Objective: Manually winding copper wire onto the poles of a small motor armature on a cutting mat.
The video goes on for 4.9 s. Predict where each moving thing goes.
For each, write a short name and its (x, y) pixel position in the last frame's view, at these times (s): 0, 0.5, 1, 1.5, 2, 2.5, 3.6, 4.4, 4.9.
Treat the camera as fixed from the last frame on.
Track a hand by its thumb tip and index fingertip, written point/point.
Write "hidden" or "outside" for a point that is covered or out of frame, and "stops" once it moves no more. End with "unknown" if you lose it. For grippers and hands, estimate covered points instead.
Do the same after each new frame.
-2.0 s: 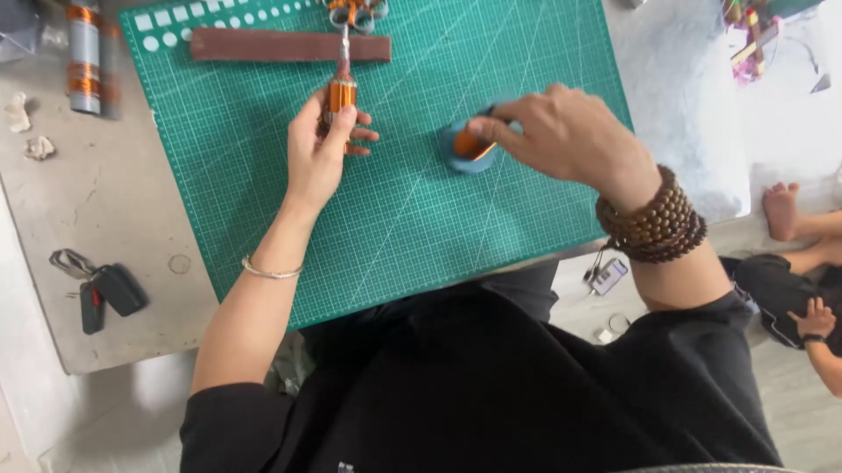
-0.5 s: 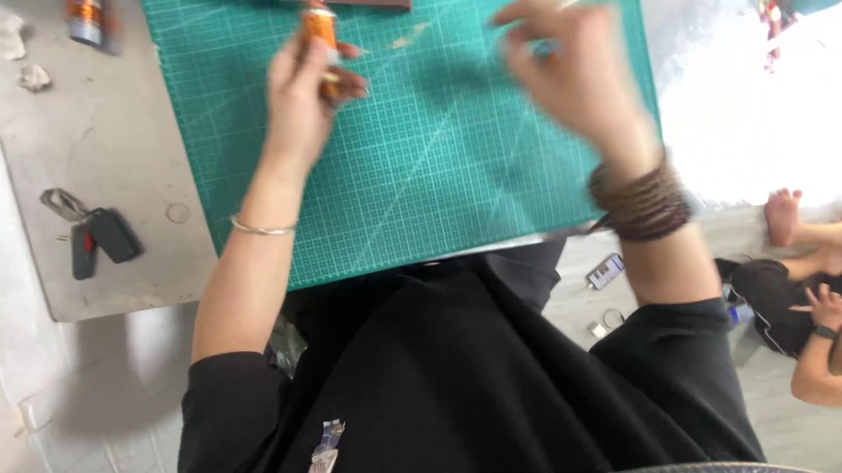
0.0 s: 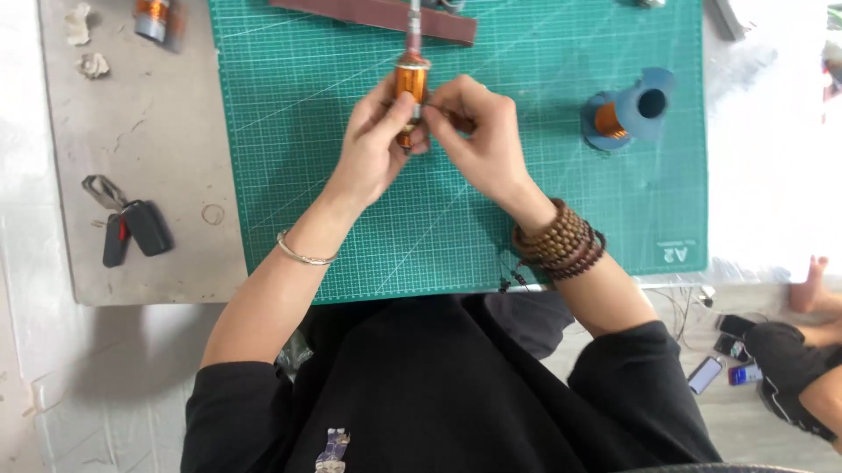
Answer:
copper-wound motor armature: (410, 81) (417, 99) stops
left hand: (412, 96)/(433, 69) (419, 126)/(445, 83) (396, 87)/(449, 84) (397, 86)/(436, 66) (420, 109)/(442, 77) (418, 121)/(443, 81) (417, 116)/(437, 75) (422, 106)/(442, 78) (398, 88)/(428, 62)

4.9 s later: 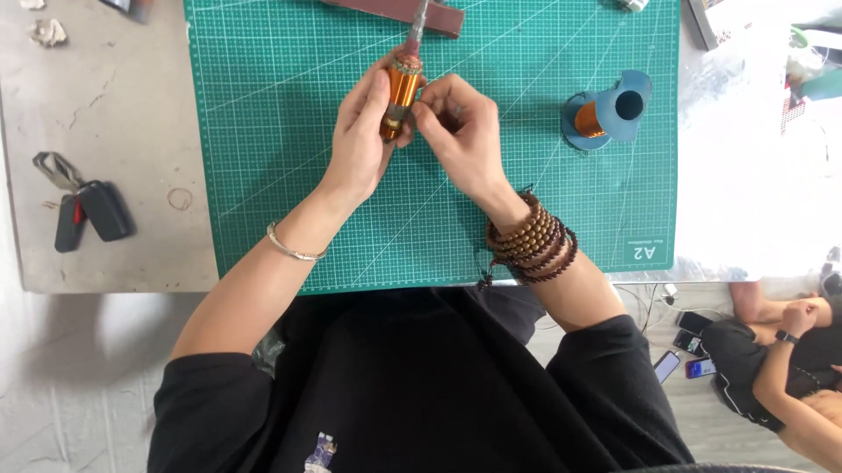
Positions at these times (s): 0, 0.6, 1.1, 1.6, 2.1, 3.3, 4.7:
left hand: (384, 74)/(415, 50) (392, 76)/(425, 66) (385, 76)/(422, 76) (397, 108)/(430, 75) (400, 108)/(433, 80) (397, 110)/(423, 76) (407, 85)/(426, 60)

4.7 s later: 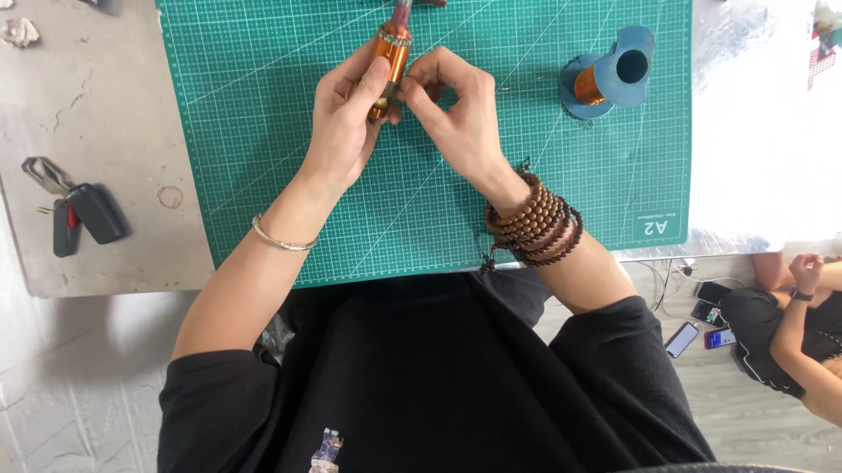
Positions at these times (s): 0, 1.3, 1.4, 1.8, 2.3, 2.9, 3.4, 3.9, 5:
left hand: (385, 62)/(406, 32) (383, 52)/(414, 48) (380, 55)/(412, 48) (378, 48)/(407, 39) (382, 57)/(398, 25) (386, 77)/(407, 39) (384, 85)/(406, 48) (366, 45)/(406, 37) (374, 49)/(410, 40)

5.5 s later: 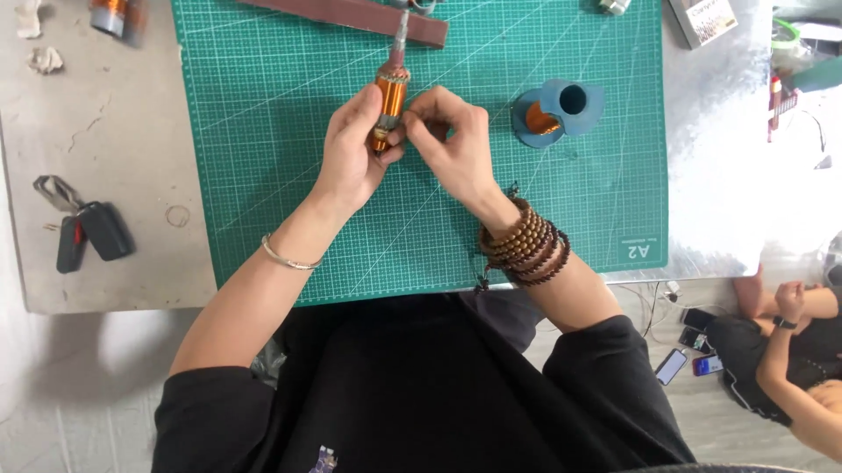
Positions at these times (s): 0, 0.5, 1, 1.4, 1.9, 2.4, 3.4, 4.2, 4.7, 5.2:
left hand: (378, 89)/(403, 97) (376, 87)/(396, 107) (381, 91)/(405, 92) (369, 86)/(405, 90) (391, 123)/(410, 82) (374, 116)/(410, 76) (389, 97)/(408, 75) (390, 117)/(411, 98) (380, 90)/(409, 95) (383, 89)/(404, 98)

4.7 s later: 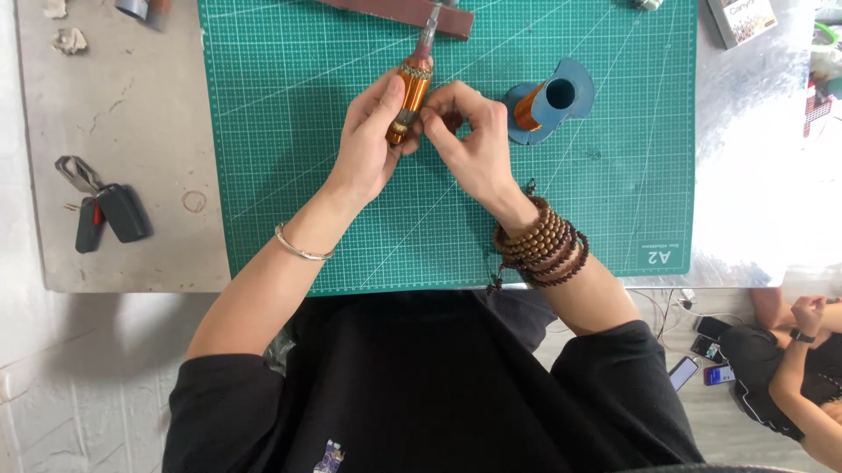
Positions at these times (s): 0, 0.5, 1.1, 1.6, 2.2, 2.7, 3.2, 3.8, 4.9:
left hand: (401, 79)/(431, 85) (405, 78)/(425, 89) (397, 81)/(427, 64) (412, 87)/(424, 62) (399, 81)/(428, 75) (404, 82)/(423, 60) (412, 84)/(431, 72) (408, 83)/(430, 74) (414, 109)/(431, 67)

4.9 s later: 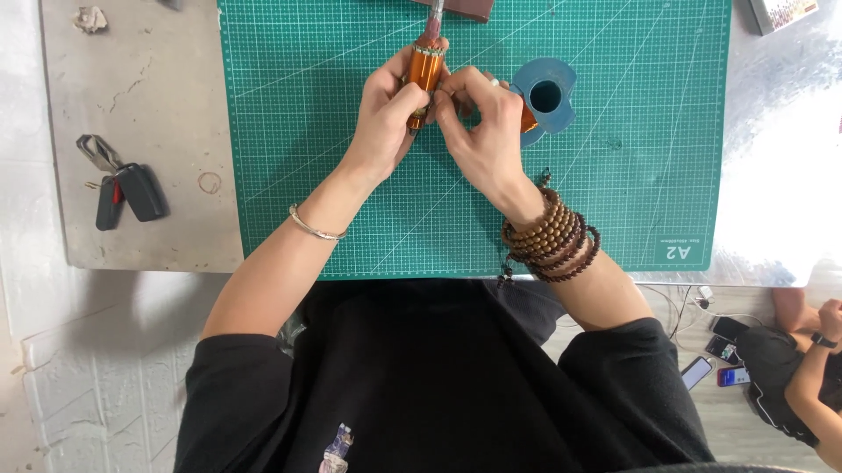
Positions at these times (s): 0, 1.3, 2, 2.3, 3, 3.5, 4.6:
copper-wound motor armature: (424, 68) (435, 67) (418, 58) (388, 40) (372, 36) (373, 34) (409, 46)
blue spool of copper wire: (533, 108) (533, 108) (533, 98) (552, 100) (605, 120) (642, 132) (637, 118)
left hand: (430, 92)/(449, 48) (425, 61)/(452, 53) (431, 71)/(437, 53) (403, 51)/(408, 27) (386, 44)/(396, 31) (386, 41)/(394, 27) (403, 57)/(427, 40)
right hand: (441, 91)/(442, 109) (448, 83)/(447, 101) (519, 99)/(536, 104) (536, 99)/(559, 121) (610, 104)/(613, 106) (643, 100)/(664, 106) (421, 71)/(426, 79)

